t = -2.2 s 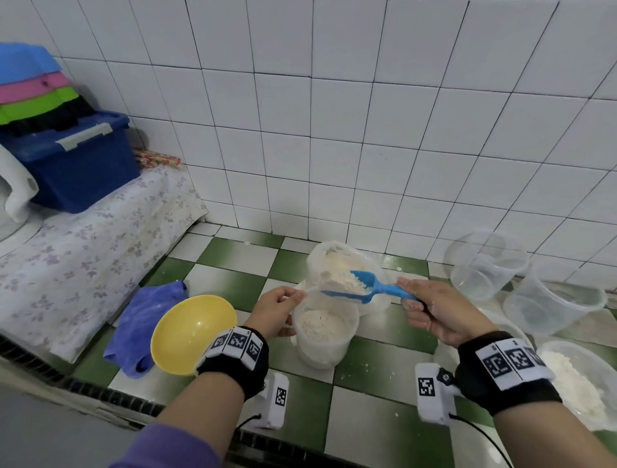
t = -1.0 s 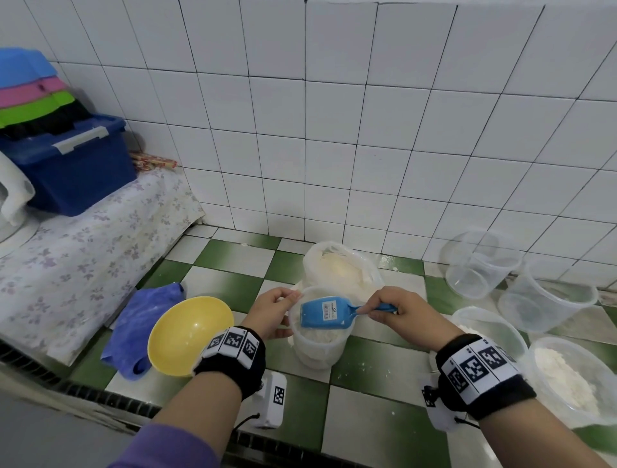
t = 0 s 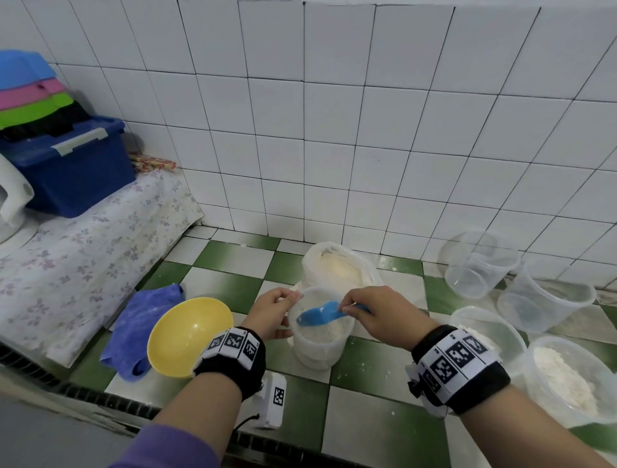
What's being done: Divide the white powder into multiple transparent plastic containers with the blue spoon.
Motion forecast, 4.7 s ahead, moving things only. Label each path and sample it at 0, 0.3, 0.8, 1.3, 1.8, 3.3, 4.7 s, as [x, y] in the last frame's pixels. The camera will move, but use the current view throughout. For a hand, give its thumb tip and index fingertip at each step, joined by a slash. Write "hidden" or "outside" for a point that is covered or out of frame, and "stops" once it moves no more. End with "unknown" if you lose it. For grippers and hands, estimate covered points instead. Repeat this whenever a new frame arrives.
blue plastic scoop: [326, 314] [331, 311] [339, 300] [361, 266] [352, 277] [354, 270] [337, 304]
left hand: [300, 293]/[299, 302] [300, 294]/[299, 303] [300, 294]/[299, 303] [300, 293]/[300, 283] [302, 292]/[306, 290] [302, 292]/[304, 298] [302, 293]/[306, 301]
right hand: [344, 308]/[340, 312] [348, 300]/[345, 308] [367, 284]/[355, 293] [369, 261]/[376, 271] [358, 276]/[369, 289] [375, 267]/[378, 278] [364, 304]/[357, 303]

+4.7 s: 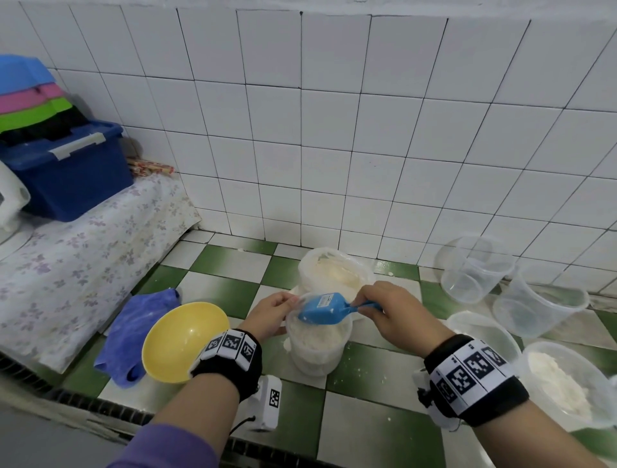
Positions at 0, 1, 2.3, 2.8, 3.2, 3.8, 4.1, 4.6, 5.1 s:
blue plastic scoop: [333, 309] [336, 331] [355, 292] stops
transparent plastic container: [318, 339] [317, 337] [318, 333] [341, 353] [434, 402] [503, 412] [530, 401] [539, 390] [539, 390]
left hand: [298, 298]/[302, 306] [298, 299]/[301, 307] [298, 298]/[300, 307] [321, 320]/[315, 326] [414, 364]/[409, 361] [483, 366]/[474, 372] [503, 375]/[490, 368] [459, 304]/[440, 321] [456, 293]/[459, 297]
right hand: [360, 309]/[353, 308] [359, 316]/[352, 321] [370, 297]/[380, 299] [375, 350]/[372, 346] [477, 408]/[471, 413] [553, 436]/[549, 437] [583, 427]/[582, 430] [593, 344]/[593, 352] [553, 311]/[550, 307]

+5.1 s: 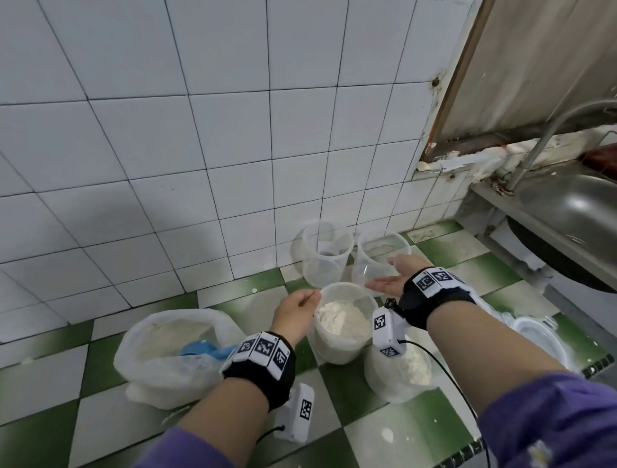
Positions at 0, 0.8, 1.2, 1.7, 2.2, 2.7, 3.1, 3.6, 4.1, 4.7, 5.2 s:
transparent plastic container: [379, 259] [387, 218] [262, 287] [194, 456] [208, 460] stops
plastic bag of white powder: [176, 356] [176, 356] [176, 356] [176, 356] [176, 356] [187, 359] [184, 370] [189, 369] [180, 365] stops
left hand: [316, 294]/[321, 295] [298, 287]/[304, 293] [163, 307]/[189, 307] [142, 422]/[159, 426] [135, 413]/[151, 428] [138, 375]/[143, 378] [131, 406]/[145, 409] [132, 391]/[146, 394] [123, 365]/[135, 373] [113, 371]/[139, 367] [119, 374]/[145, 365]
right hand: [392, 273]/[389, 266] [412, 217]/[416, 201] [305, 260]/[286, 254] [214, 419]/[204, 420] [253, 367]/[251, 385] [249, 344]/[237, 352] [249, 345]/[232, 347] [251, 359]/[236, 357] [233, 324]/[225, 331] [240, 322]/[226, 329] [232, 339]/[218, 343]

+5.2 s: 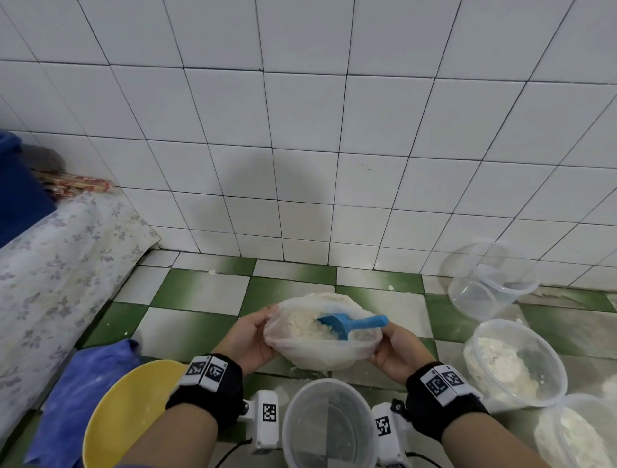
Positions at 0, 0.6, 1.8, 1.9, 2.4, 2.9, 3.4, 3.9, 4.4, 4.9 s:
left hand: [278, 313]/[294, 315] [275, 308]/[283, 308] [285, 295]/[297, 309] [284, 296]/[297, 308] [290, 306]/[301, 318] [293, 310]/[298, 329] [303, 350]/[291, 336] [296, 366]/[293, 337] [288, 319]/[299, 330] [282, 321]/[292, 327]
right hand: [369, 327]/[354, 324] [365, 308]/[351, 309] [354, 304]/[350, 319] [354, 302]/[351, 318] [357, 307]/[362, 323] [361, 288]/[366, 307] [362, 320]/[363, 321] [360, 332]/[377, 343] [356, 329]/[358, 341] [376, 330]/[368, 335]

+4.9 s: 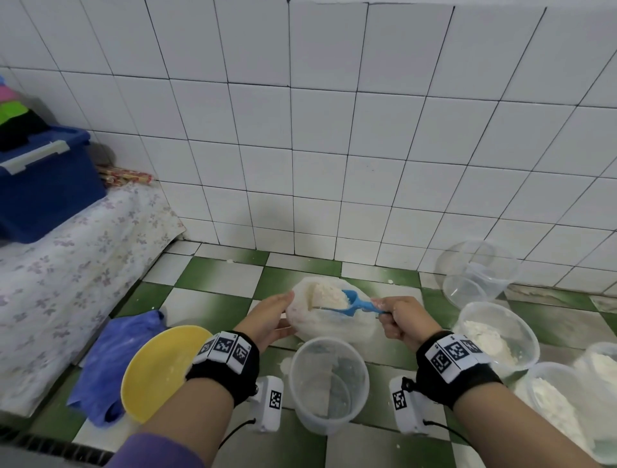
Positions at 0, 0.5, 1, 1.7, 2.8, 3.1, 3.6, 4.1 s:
blue plastic scoop: [353, 304] [361, 303] [366, 335] [343, 360] [336, 372] [339, 370] [342, 362] [364, 297]
transparent plastic container: [329, 384] [329, 384] [329, 384] [328, 386] [327, 373] [325, 376] [324, 371] [325, 371]
left hand: [293, 295]/[301, 303] [300, 318]/[293, 315] [301, 339]/[304, 341] [306, 349]/[309, 349] [301, 350]/[300, 351] [301, 342]/[301, 344] [302, 332]/[296, 335] [286, 319]/[279, 328]
right hand: [375, 307]/[368, 312] [388, 307]/[381, 314] [401, 337]/[396, 353] [367, 368]/[362, 373] [366, 391]/[345, 380] [362, 370]/[350, 374] [365, 350]/[370, 375] [395, 295]/[399, 322]

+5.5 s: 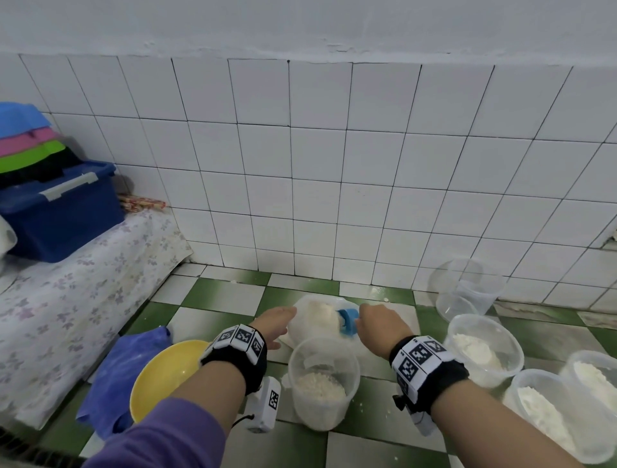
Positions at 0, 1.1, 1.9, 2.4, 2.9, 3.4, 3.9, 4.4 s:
blue plastic scoop: [348, 319] [338, 321] [342, 320] [359, 325] [347, 365] [337, 368] [351, 357] [365, 324]
left hand: [295, 310]/[293, 315] [298, 308]/[304, 318] [303, 321]/[299, 325] [306, 337]/[306, 352] [306, 343]/[308, 351] [307, 343]/[307, 353] [311, 341]/[307, 351] [296, 317]/[290, 328]
right hand: [364, 321]/[364, 327] [340, 322]/[353, 333] [354, 318]/[366, 332] [375, 320]/[393, 338] [360, 359]/[383, 370] [357, 366]/[366, 371] [379, 352]/[379, 356] [382, 315]/[405, 335]

